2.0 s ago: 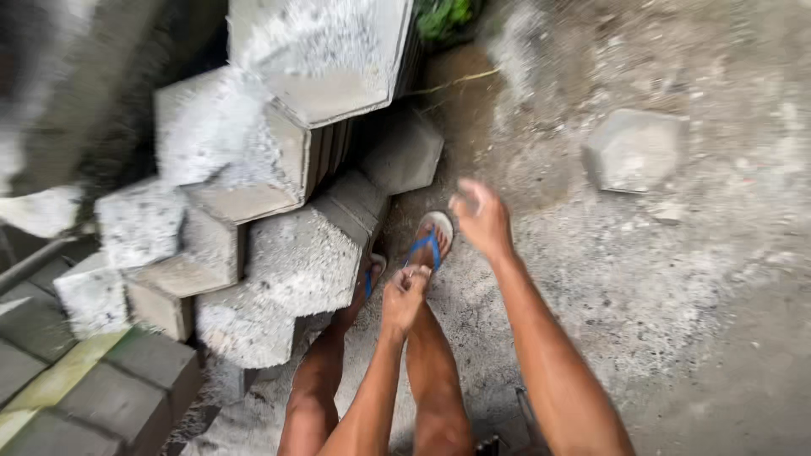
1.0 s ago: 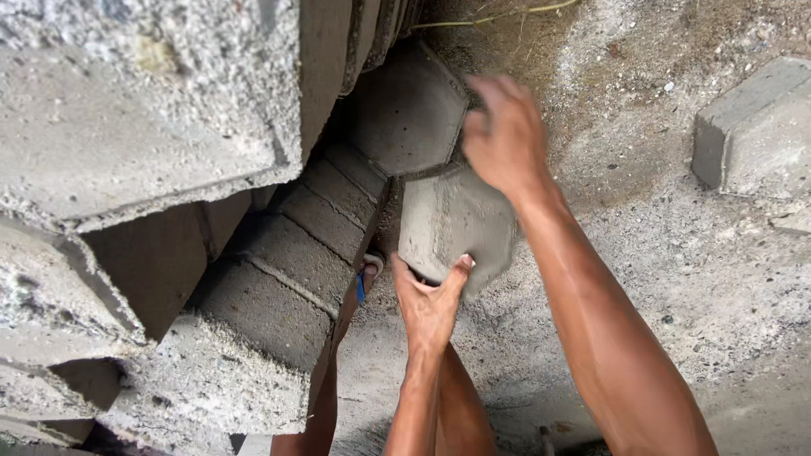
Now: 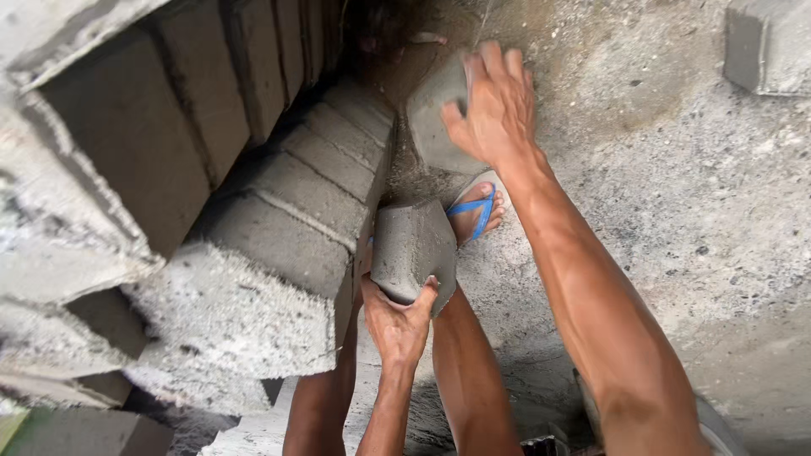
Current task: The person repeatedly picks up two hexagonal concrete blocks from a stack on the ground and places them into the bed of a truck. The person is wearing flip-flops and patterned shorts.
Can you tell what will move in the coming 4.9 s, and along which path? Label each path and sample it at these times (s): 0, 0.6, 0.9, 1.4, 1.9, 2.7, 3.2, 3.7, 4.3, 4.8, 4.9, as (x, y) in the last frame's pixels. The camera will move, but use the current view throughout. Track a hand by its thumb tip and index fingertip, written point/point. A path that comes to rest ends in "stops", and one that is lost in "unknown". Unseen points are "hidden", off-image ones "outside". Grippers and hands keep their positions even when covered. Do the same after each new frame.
hexagonal concrete block: (414, 253) (376, 341) outside hidden outside outside outside outside hidden hidden hidden
smooth hexagonal concrete block: (454, 117) (443, 202) (450, 242) outside outside outside outside hidden hidden hidden hidden
left hand: (433, 288)/(384, 278) (400, 352)/(357, 348) (391, 439)/(335, 404) unknown
right hand: (448, 116)/(468, 74) (438, 230)/(429, 218) (468, 294)/(478, 242) outside outside outside outside outside outside outside (307, 453)/(338, 389)

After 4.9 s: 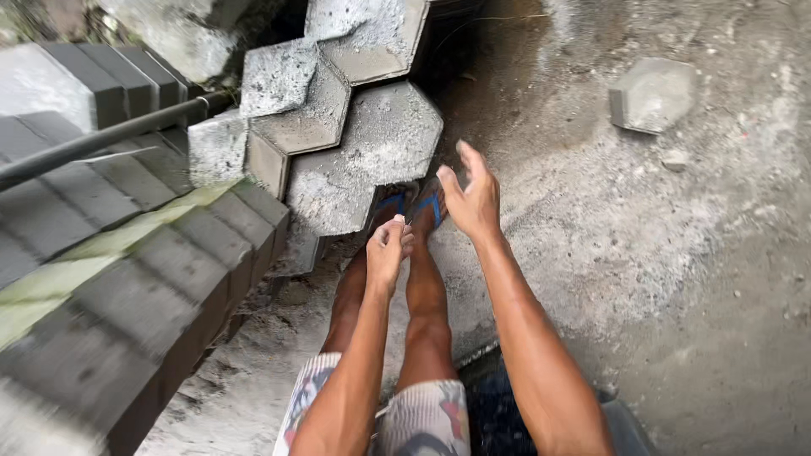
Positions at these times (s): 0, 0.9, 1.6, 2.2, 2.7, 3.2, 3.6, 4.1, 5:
gravel-crusted hexagonal concrete block: (390, 130) (424, 159) (373, 217) (367, 219) (362, 247) outside outside outside outside
smooth hexagonal concrete block: hidden (379, 109) (397, 118) (411, 135) (448, 164) outside outside outside outside
left hand: (403, 224)/(401, 229) (416, 202)/(390, 198) (386, 245)/(351, 247) (378, 246)/(341, 250) (373, 282)/(329, 267) outside outside outside outside
right hand: (441, 180)/(461, 153) (461, 122)/(457, 117) (432, 143)/(449, 127) (420, 173)/(448, 160) (466, 203)/(486, 188) outside outside outside outside

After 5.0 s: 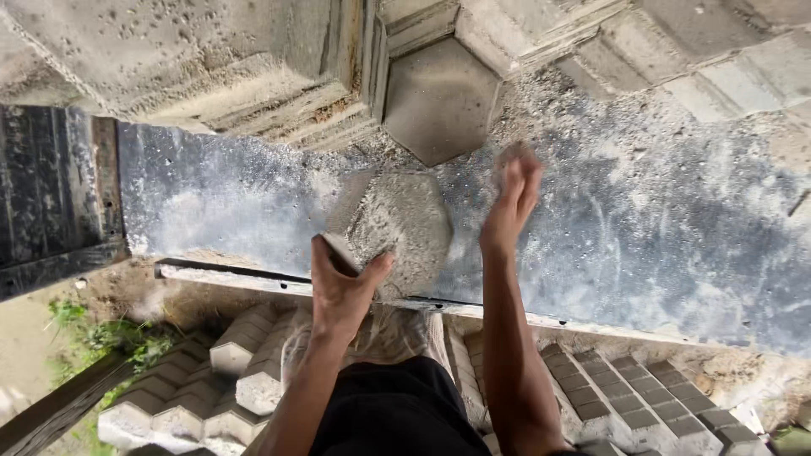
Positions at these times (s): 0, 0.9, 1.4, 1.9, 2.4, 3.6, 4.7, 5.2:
gravel-crusted hexagonal concrete block: (387, 234) (444, 96) hidden hidden hidden hidden hidden (374, 131)
hexagonal concrete block: (232, 355) (232, 355) (232, 355) (232, 355) (230, 354) (245, 337) (153, 428) (175, 386)
smooth hexagonal concrete block: hidden hidden hidden hidden hidden (225, 341) (94, 400) (261, 365)
left hand: (392, 260)/(349, 255) (330, 201)/(330, 192) (149, 354)/(172, 345) (192, 390)/(205, 382) (237, 348)/(249, 333) (236, 339)/(255, 343) (133, 447)/(161, 452) (157, 440)/(146, 427)
right hand: (521, 161)/(522, 142) (513, 131)/(516, 125) (144, 324)/(160, 332) (155, 383)/(153, 370) (211, 362)/(196, 357) (213, 332)/(211, 314) (100, 384)/(85, 355) (346, 399)/(321, 374)

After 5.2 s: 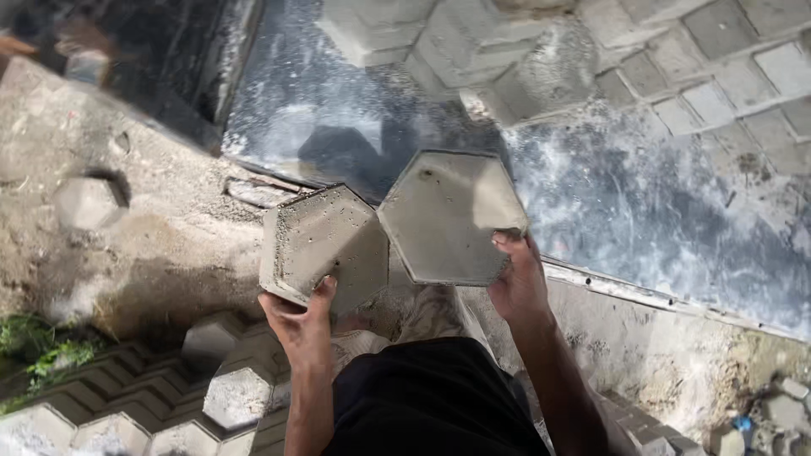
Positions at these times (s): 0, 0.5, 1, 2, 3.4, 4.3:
hexagonal concrete block: (326, 251) (513, 186) (539, 163) (640, 1) hidden hidden
smooth hexagonal concrete block: (452, 218) (640, 73) (605, 35) hidden hidden hidden
hexagonal concrete block: (210, 339) (210, 339) (210, 339) (210, 339) (210, 339) (193, 316)
left hand: (336, 283)/(295, 286) (538, 187)/(470, 200) (567, 186)/(507, 176) (611, 76)/(586, 49) (216, 316)/(220, 314) (188, 319)/(223, 320)
right hand: (506, 277)/(495, 241) (656, 96)/(648, 106) (666, 83)/(631, 96) (697, 28)/(655, 50) (160, 320)/(154, 312) (161, 312)/(167, 306)

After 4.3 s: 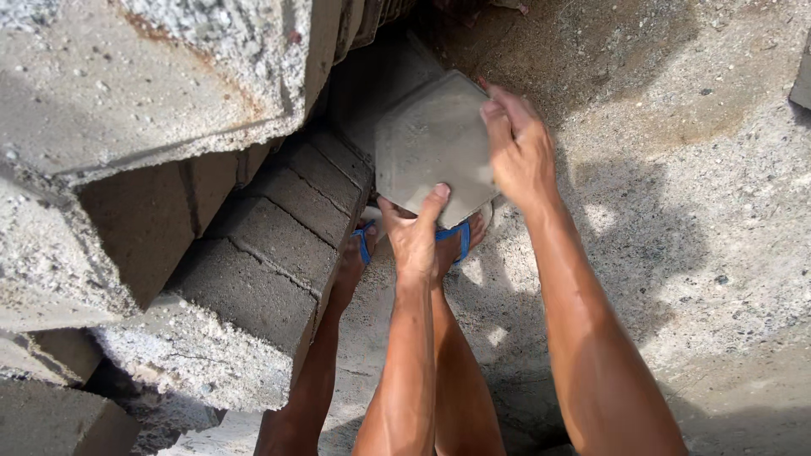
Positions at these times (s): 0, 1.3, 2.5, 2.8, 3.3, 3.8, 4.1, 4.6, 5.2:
hexagonal concrete block: (437, 149) (387, 253) (376, 437) outside outside outside outside outside outside
smooth hexagonal concrete block: (378, 82) (439, 176) outside hidden outside outside outside outside hidden
left hand: (441, 192)/(388, 191) (405, 285)/(348, 270) outside outside unknown
right hand: (503, 109)/(503, 93) (466, 128)/(469, 113) outside/(647, 408) outside outside outside outside outside outside

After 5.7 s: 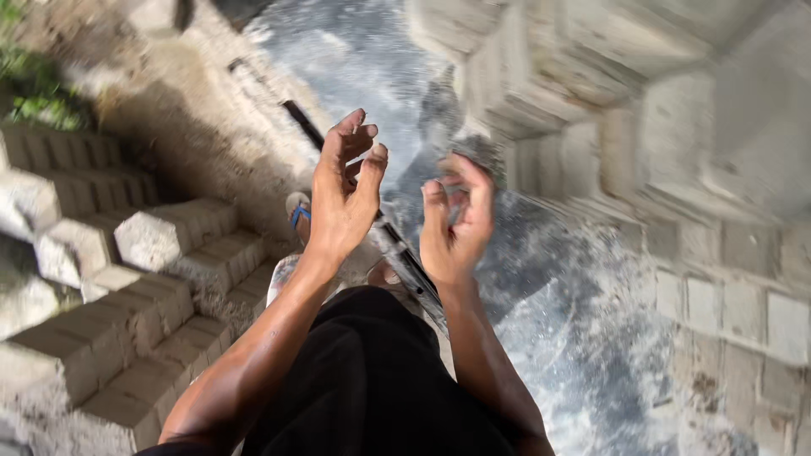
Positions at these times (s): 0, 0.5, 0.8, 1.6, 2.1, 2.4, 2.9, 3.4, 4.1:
white-dusted hexagonal concrete block: outside outside outside outside outside (12, 136) (27, 142) (40, 157) outside
smooth hexagonal concrete block: hidden hidden hidden hidden hidden outside outside (14, 142) outside
left hand: (375, 155)/(359, 120) outside outside outside/(27, 153) (5, 161)/(29, 153) outside/(39, 161) outside/(30, 161) outside/(34, 170) outside
right hand: (431, 187)/(445, 164) outside outside outside outside outside outside (4, 131)/(8, 110) outside

